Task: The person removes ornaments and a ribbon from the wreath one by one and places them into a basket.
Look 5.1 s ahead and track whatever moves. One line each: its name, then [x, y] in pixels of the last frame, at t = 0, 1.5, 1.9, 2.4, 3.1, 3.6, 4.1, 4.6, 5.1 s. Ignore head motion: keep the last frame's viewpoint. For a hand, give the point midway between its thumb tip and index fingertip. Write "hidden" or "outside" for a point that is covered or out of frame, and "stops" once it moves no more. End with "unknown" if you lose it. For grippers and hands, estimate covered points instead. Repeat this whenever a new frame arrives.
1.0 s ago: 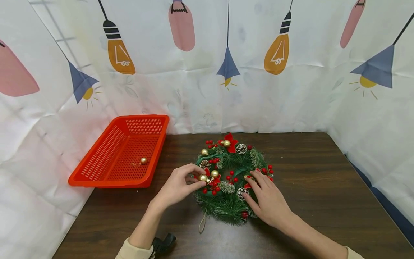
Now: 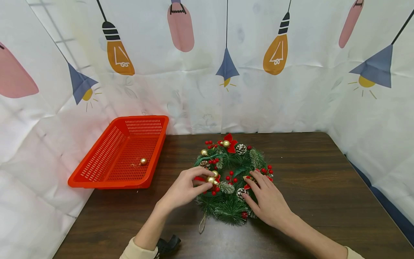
small gold ball ornament: [211, 180] [218, 188] [222, 185] [221, 177] [213, 169] [200, 164] [187, 161] [173, 157] [159, 154]
left hand: [207, 183] [213, 191] [218, 189] [218, 181] [209, 173] [196, 167] [181, 163] [167, 158] [153, 154]

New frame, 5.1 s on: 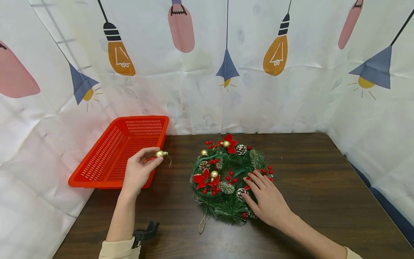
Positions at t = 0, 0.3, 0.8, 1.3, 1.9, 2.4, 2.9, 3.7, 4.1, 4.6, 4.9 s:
small gold ball ornament: [159, 154] [150, 153] [141, 154] [136, 156] hidden hidden hidden hidden hidden hidden hidden
left hand: [153, 154] [144, 153] [134, 154] [131, 155] [132, 154] [155, 152] [179, 158] [203, 170] [208, 172] stops

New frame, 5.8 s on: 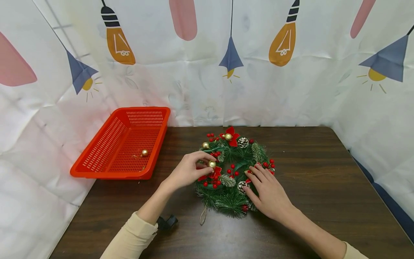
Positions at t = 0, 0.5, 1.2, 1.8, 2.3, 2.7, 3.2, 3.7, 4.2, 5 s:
small gold ball ornament: [212, 165] [213, 164] [214, 164] [217, 166] [219, 166] [213, 161] [203, 156] [191, 151] [174, 144] [148, 140]
left hand: [208, 167] [209, 167] [211, 167] [214, 169] [216, 169] [210, 164] [199, 159] [186, 153] [168, 145] [140, 140]

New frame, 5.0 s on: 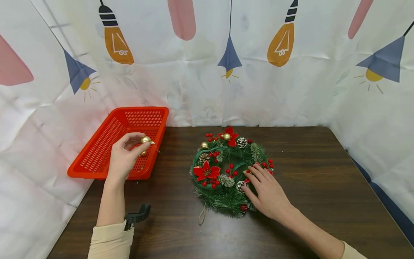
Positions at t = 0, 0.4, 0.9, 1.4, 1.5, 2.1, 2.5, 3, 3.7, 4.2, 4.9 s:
small gold ball ornament: [146, 140] [136, 142] [146, 157] stops
left hand: [139, 140] [129, 141] [125, 143] [137, 142] [146, 144] [171, 148] [183, 149] [190, 147] [198, 143] [199, 146] [197, 147]

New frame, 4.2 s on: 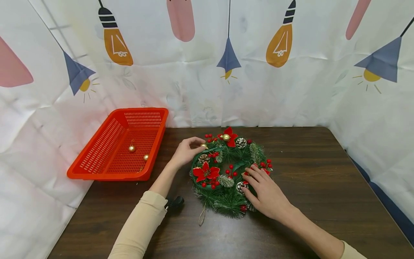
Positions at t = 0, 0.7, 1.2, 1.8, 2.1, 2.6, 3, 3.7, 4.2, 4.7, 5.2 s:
small gold ball ornament: [203, 147] [201, 148] [201, 151] [202, 152] [204, 154] [207, 152] [199, 149] [179, 145] [167, 144] [155, 142] [140, 142]
left hand: [199, 146] [196, 148] [197, 151] [198, 153] [199, 154] [203, 154] [194, 150] [173, 146] [159, 143] [146, 142] [132, 142]

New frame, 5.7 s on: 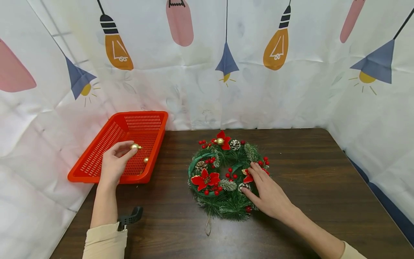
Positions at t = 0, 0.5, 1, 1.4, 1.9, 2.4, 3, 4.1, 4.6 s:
left hand: [126, 146] [130, 145] [143, 140] [156, 137] [173, 136] [194, 138] [211, 142] [215, 142] [212, 137]

